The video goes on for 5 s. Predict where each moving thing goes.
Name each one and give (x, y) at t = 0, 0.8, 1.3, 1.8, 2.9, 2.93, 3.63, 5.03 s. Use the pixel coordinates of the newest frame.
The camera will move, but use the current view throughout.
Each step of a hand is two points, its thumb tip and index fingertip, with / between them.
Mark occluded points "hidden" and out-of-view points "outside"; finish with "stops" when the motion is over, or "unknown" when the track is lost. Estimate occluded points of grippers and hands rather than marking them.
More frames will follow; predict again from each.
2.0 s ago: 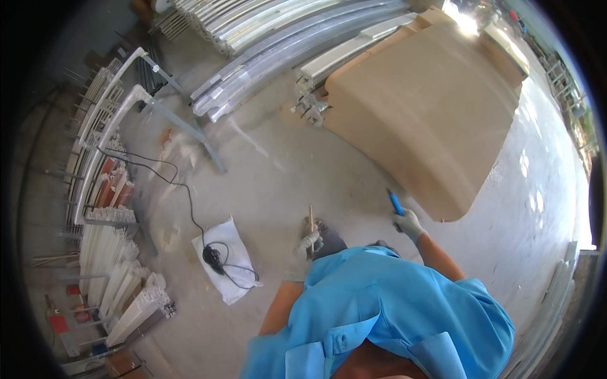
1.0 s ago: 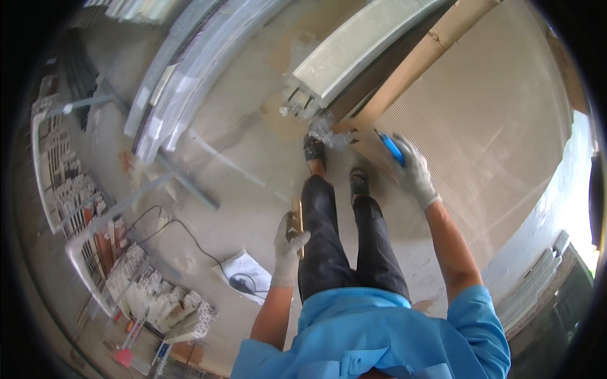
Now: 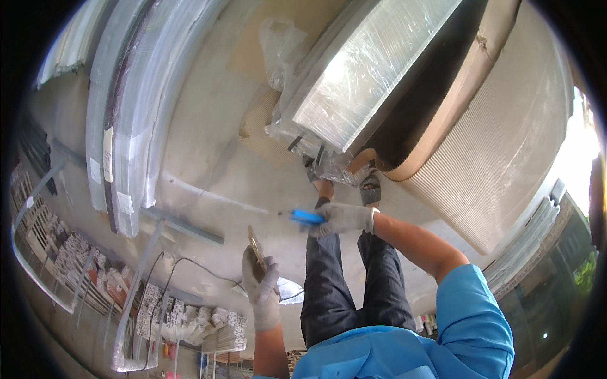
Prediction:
blue utility knife: (306, 217) (389, 44) (479, 178) (453, 206) (370, 272) (359, 267) (232, 171) (34, 147)
gold smartphone: (259, 258) (267, 234) (297, 189) (352, 99) (342, 102) (342, 102) (342, 102) hidden
left hand: (276, 271)/(254, 243) (286, 254)/(259, 218) (320, 216)/(282, 172) (355, 122)/(347, 84) (289, 317)/(268, 310) (281, 320)/(262, 313) (148, 351)/(138, 349) (55, 301)/(54, 300)
right hand: (314, 183)/(309, 179) (376, 62)/(369, 70) (470, 169)/(463, 157) (445, 202)/(438, 191) (387, 281)/(387, 274) (375, 275)/(376, 269) (224, 172)/(234, 174) (32, 148)/(35, 146)

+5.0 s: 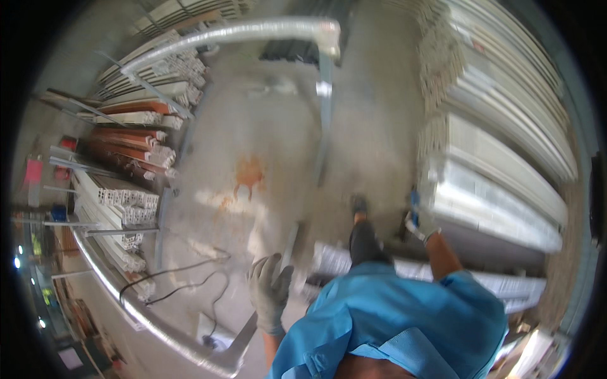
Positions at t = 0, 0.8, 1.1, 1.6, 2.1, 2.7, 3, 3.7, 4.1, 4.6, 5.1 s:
blue utility knife: (414, 207) (423, 134) (435, 98) (457, 76) (443, 21) (445, 2) outside outside outside outside outside
left hand: (287, 270)/(277, 257) (366, 106)/(362, 98) (381, 70)/(380, 63) (425, 52)/(423, 53) (395, 28)/(395, 27) outside outside outside outside outside outside
right hand: (415, 205)/(414, 208) (424, 135)/(421, 136) (434, 101)/(434, 103) (455, 75)/(455, 77) (443, 21)/(441, 22) (445, 1)/(443, 3) outside outside outside outside outside

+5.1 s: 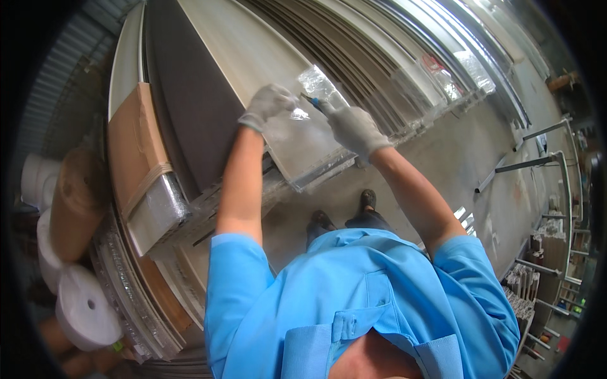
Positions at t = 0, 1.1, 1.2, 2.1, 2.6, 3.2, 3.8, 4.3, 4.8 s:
blue utility knife: (318, 103) (366, 140) (358, 133) (374, 83) (293, 123) (284, 132) (303, 109) (311, 98) (324, 74)
long dark grey panel: (188, 93) (188, 93) (188, 93) (188, 93) (191, 92) (203, 102) (209, 78) (212, 67) (217, 56)
folded brown cardboard sheets: (138, 147) (138, 147) (138, 147) (138, 147) (123, 147) (126, 158) (128, 153) (106, 147) (116, 162)
left hand: (296, 105)/(293, 103) (342, 172)/(330, 169) (341, 169)/(332, 165) (207, 160)/(193, 157) (108, 178)/(101, 179) (206, 195)/(217, 189) (124, 198)/(125, 194) (90, 154)/(83, 146) (106, 179)/(101, 175)
right hand: (338, 121)/(322, 101) (368, 146)/(358, 144) (366, 145)/(350, 134) (371, 64)/(359, 64) (275, 127)/(277, 120) (261, 122)/(275, 133) (283, 96)/(294, 107) (290, 79)/(302, 94) (301, 61)/(312, 71)

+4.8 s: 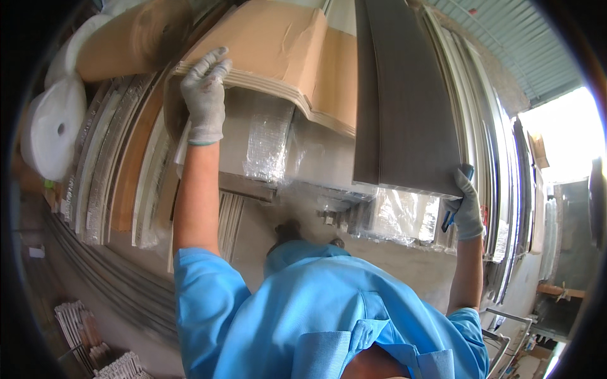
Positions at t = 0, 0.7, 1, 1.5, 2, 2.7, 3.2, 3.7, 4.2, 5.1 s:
blue utility knife: (458, 194) (449, 188) (457, 180) (416, 209) (382, 282) (375, 350) outside outside (413, 303) outside
long dark grey panel: (408, 90) (396, 90) (389, 74) (386, 83) (368, 129) (367, 248) (360, 282) (361, 337) (365, 264) (351, 299)
folded brown cardboard sheets: (270, 62) (284, 54) stops
left hand: (233, 59)/(229, 48) (329, 138)/(332, 144) (312, 84)/(339, 98) (325, 162)/(328, 165) (288, 255)/(295, 254) (308, 312)/(305, 301) (308, 364)/(301, 345) outside/(353, 369) (329, 222)/(325, 206) (326, 254)/(333, 251)
right hand: (457, 173)/(453, 183) (445, 165)/(431, 181) (465, 148)/(444, 170) (415, 186)/(407, 199) (377, 266)/(368, 268) (378, 338)/(371, 342) (379, 371)/(380, 372) outside (400, 305)/(410, 298) outside

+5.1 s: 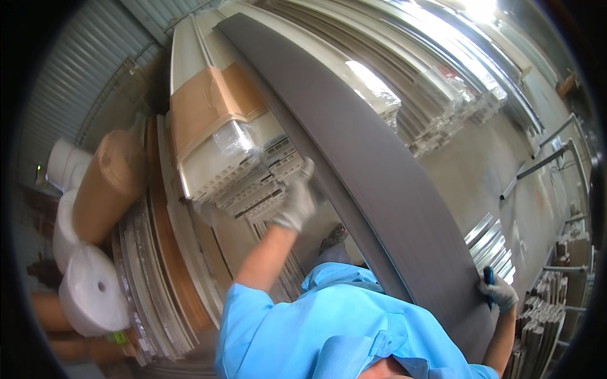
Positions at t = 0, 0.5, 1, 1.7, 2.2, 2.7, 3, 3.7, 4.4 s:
blue utility knife: (489, 282) (455, 211) (432, 191) (499, 243) (527, 248) (552, 222) (559, 220) (576, 197) (589, 184)
long dark grey panel: (370, 180) (379, 171) (395, 183) (504, 218) (562, 194) (569, 134) (569, 138) (572, 140) (582, 154)
left hand: (323, 168)/(335, 170) (323, 171)/(325, 164) (308, 144)/(313, 144) (359, 125)/(365, 131) (468, 118)/(460, 121) (516, 97)/(515, 103) (542, 117)/(541, 123) (564, 126)/(564, 131) (581, 138)/(581, 142)
right hand: (478, 284)/(482, 284) (438, 213)/(439, 220) (420, 197)/(418, 208) (487, 247)/(488, 249) (521, 244)/(520, 252) (548, 213)/(546, 221) (556, 211)/(554, 220) (573, 188)/(573, 197) (588, 178)/(589, 189)

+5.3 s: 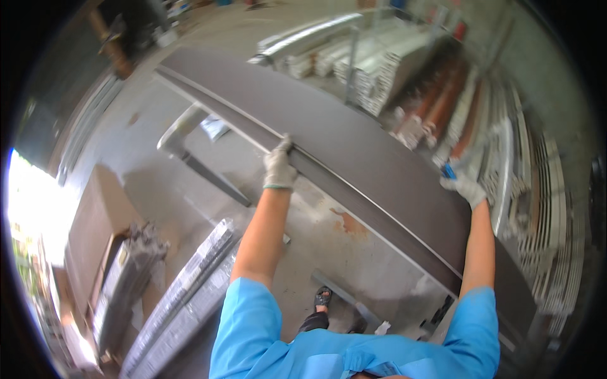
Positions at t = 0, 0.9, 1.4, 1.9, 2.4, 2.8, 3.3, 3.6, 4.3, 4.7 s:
blue utility knife: (449, 172) (472, 348) outside outside outside outside hidden hidden hidden hidden
long dark grey panel: (365, 175) (441, 230) (506, 307) (506, 307) hidden hidden hidden hidden hidden hidden
left hand: (286, 135)/(288, 139) (283, 147)/(297, 139) (390, 324)/(382, 322) outside outside outside unknown
right hand: (438, 182)/(442, 176) (470, 346)/(477, 348) outside outside outside outside unknown

